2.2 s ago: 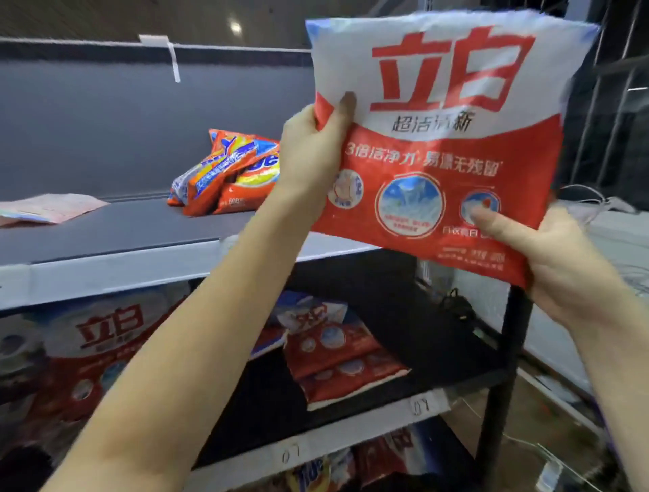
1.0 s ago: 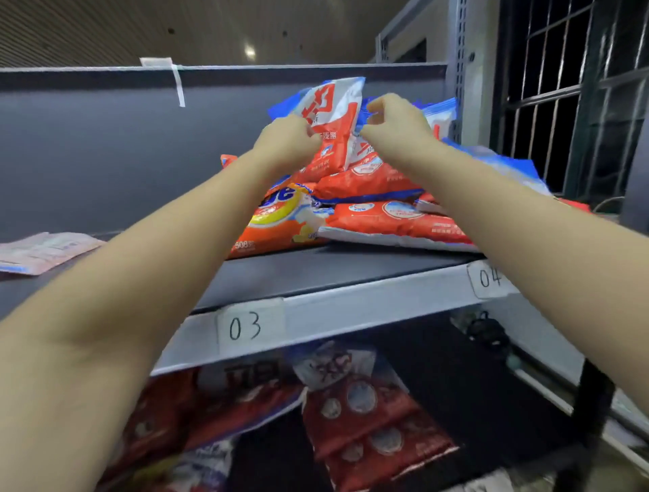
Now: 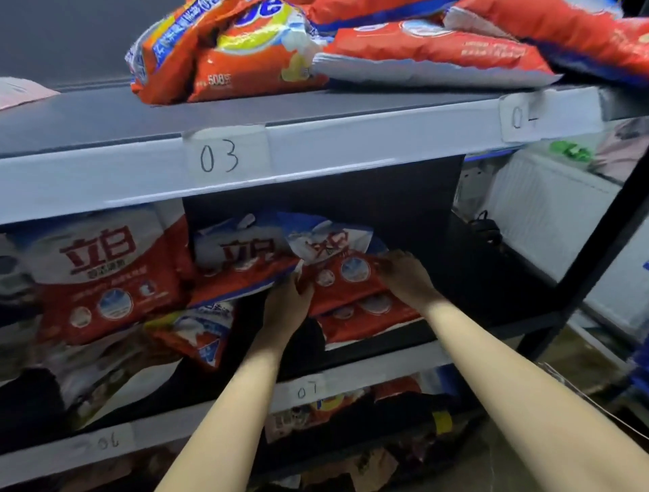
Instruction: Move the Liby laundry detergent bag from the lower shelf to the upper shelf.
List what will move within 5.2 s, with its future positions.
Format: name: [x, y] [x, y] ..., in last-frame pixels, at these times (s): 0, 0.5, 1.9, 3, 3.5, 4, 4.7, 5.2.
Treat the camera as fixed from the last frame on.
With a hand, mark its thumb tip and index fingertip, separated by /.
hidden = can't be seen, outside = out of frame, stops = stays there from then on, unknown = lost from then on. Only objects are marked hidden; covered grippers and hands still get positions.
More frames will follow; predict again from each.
red and white Liby detergent bag: [340, 264] [349, 267] outside outside outside stops
red and white Liby detergent bag: [365, 317] [365, 317] [365, 317] [365, 317] [365, 317] [360, 292] [470, 304] outside
left hand: [313, 281]/[304, 280] [336, 257]/[318, 259] outside outside [379, 177]/[367, 151] [323, 312]/[312, 314] [415, 305]/[413, 298] outside
right hand: [372, 267]/[373, 262] [359, 256]/[362, 274] outside outside [436, 169]/[429, 128] [410, 285]/[419, 289] [518, 328]/[519, 327] outside

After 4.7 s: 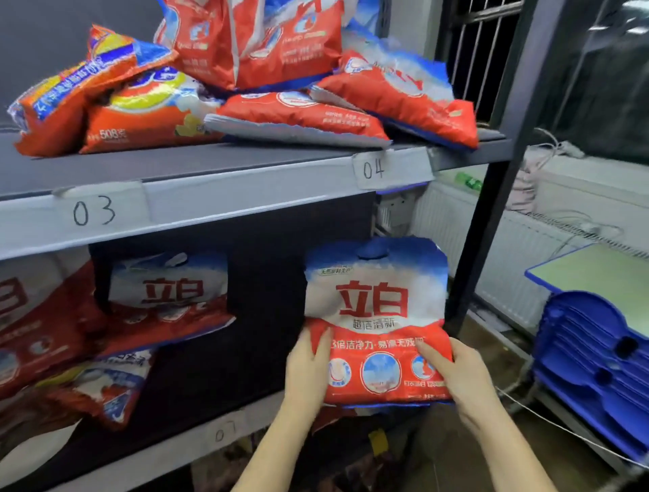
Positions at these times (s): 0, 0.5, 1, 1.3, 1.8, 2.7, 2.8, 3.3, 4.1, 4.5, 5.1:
red and white Liby detergent bag: [377, 323] [550, 41] [431, 45] [430, 50] stops
red and white Liby detergent bag: [169, 301] [169, 301] [169, 301] [169, 301] [169, 301] [168, 300] [186, 300] [432, 352] outside outside outside
left hand: [328, 329]/[329, 323] [429, 42]/[432, 54] outside/[358, 0] outside/[374, 8] [276, 330]/[262, 347] [160, 299]/[147, 291] [177, 308]/[172, 301] [366, 357]/[371, 366] outside outside [347, 73]/[331, 74]
right hand: [415, 340]/[416, 339] [592, 86]/[584, 93] [449, 62]/[463, 77] [480, 36]/[481, 27] [326, 337]/[315, 324] [202, 292]/[206, 298] [220, 304]/[225, 302] [464, 382]/[460, 360] outside outside [427, 46]/[422, 38]

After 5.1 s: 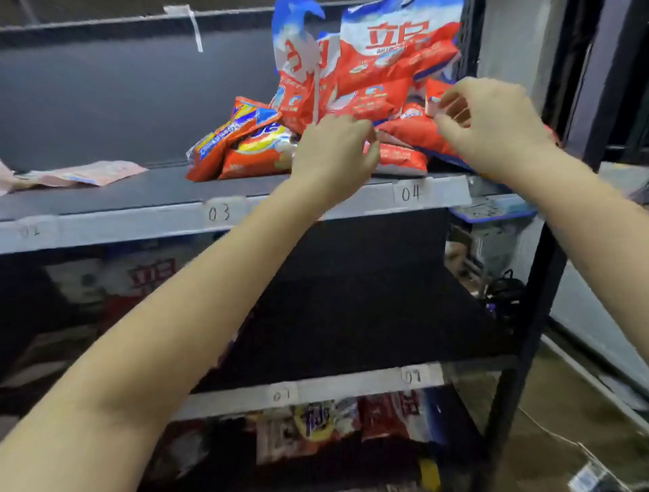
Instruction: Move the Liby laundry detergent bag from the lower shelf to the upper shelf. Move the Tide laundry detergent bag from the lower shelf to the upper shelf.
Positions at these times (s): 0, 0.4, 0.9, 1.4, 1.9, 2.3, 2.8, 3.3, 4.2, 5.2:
red and white Liby detergent bag: [150, 279] [150, 279] [150, 279] [135, 300] [140, 295] [212, 328] [308, 213] [331, 101] [338, 121] [338, 121]
left hand: [374, 135]/[368, 134] [281, 381]/[283, 370] [169, 375]/[168, 375] [124, 314]/[111, 312] [106, 295]/[111, 300] [181, 342]/[183, 336] [221, 228]/[221, 231] [285, 101]/[281, 109] [199, 321]/[207, 326] [185, 324]/[183, 331]
right hand: [438, 112]/[440, 104] [325, 366]/[321, 348] [243, 367]/[244, 359] [176, 305]/[190, 303] [180, 301]/[191, 296] [263, 362]/[266, 361] [363, 301]/[368, 285] [349, 118]/[372, 121] [256, 350]/[250, 336] [202, 336]/[204, 337]

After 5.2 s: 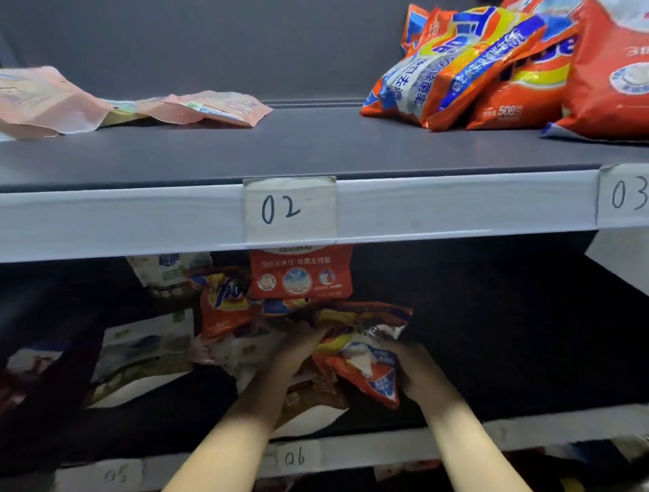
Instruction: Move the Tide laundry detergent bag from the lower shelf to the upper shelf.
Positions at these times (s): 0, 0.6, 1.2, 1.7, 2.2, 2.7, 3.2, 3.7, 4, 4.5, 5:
orange Tide detergent bag: [360, 347] [535, 451] [486, 4] [358, 70] [356, 83] stops
white and gold detergent pouch: [142, 357] [142, 357] [142, 357] [142, 357] [142, 357] [142, 357] [150, 350] [143, 357] [62, 449] outside outside
white and gold detergent pouch: [299, 396] [299, 396] [299, 396] [299, 396] [299, 396] [299, 396] [284, 390] [264, 388] [225, 476] hidden outside
left hand: [334, 317]/[316, 323] [474, 405]/[462, 385] outside [319, 38]/[312, 52] [343, 26]/[322, 51] [248, 369]/[246, 370] [137, 355]/[102, 354] [127, 350]/[128, 348] [10, 446]/[37, 426] unknown
right hand: [371, 338]/[365, 337] [592, 480]/[559, 438] outside [408, 23]/[434, 18] [446, 9]/[422, 17] [350, 395]/[342, 369] [287, 389]/[315, 394] [289, 383]/[296, 371] [271, 466]/[266, 448] unknown

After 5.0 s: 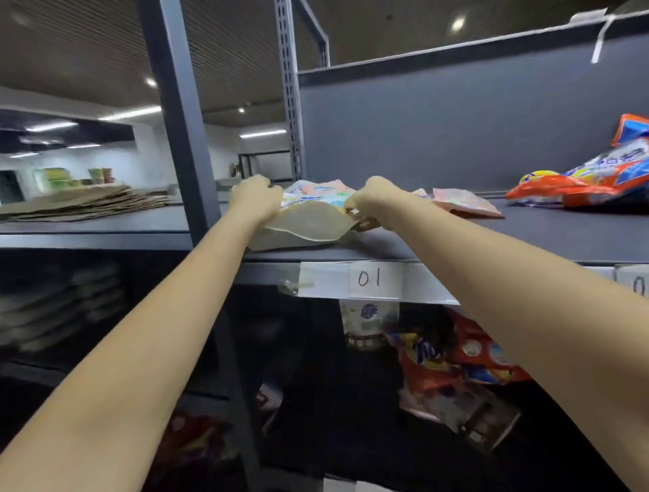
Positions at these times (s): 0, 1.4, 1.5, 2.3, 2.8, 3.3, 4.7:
white and gold detergent pouch: [477, 416] [463, 420] [465, 424] [524, 460] outside [419, 207] [354, 210]
pink refill pouch: [421, 404] [421, 404] [412, 408] [423, 429] outside [251, 218] [433, 204]
left hand: [269, 193]/[269, 205] [411, 385]/[404, 397] [407, 386]/[404, 394] [405, 409]/[411, 406] outside [179, 215]/[213, 216] [454, 179]/[446, 184]
right hand: [355, 211]/[353, 211] [470, 407]/[490, 408] [468, 408]/[496, 400] [555, 471]/[558, 449] outside [482, 199]/[471, 197] [530, 199]/[518, 204]

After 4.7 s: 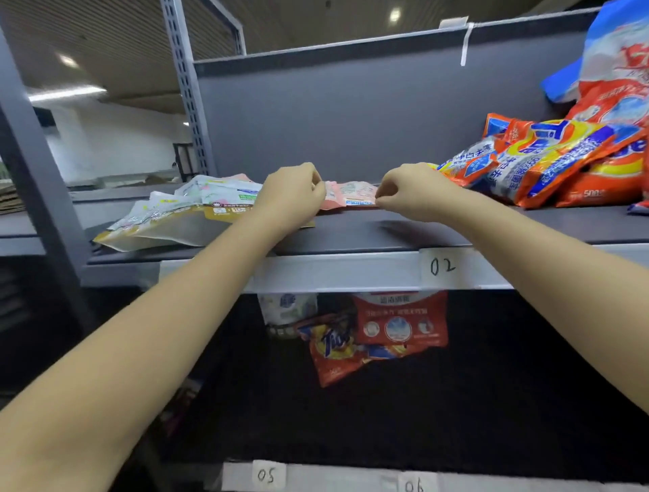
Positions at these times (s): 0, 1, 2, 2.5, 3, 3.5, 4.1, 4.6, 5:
red and white Liby detergent bag: [401, 318] [401, 318] [441, 370] outside outside outside outside hidden hidden
left hand: [315, 177]/[314, 181] [337, 401]/[337, 406] [396, 370]/[390, 363] [578, 410]/[569, 399] [634, 64]/[638, 68] [568, 149]/[526, 145] [558, 417]/[542, 377] [336, 387]/[330, 385] [326, 345]/[316, 352]
right hand: [381, 194]/[377, 199] [442, 408]/[441, 397] [468, 424]/[470, 406] outside outside outside [559, 436]/[549, 397] [394, 398]/[390, 390] [379, 370]/[377, 376]

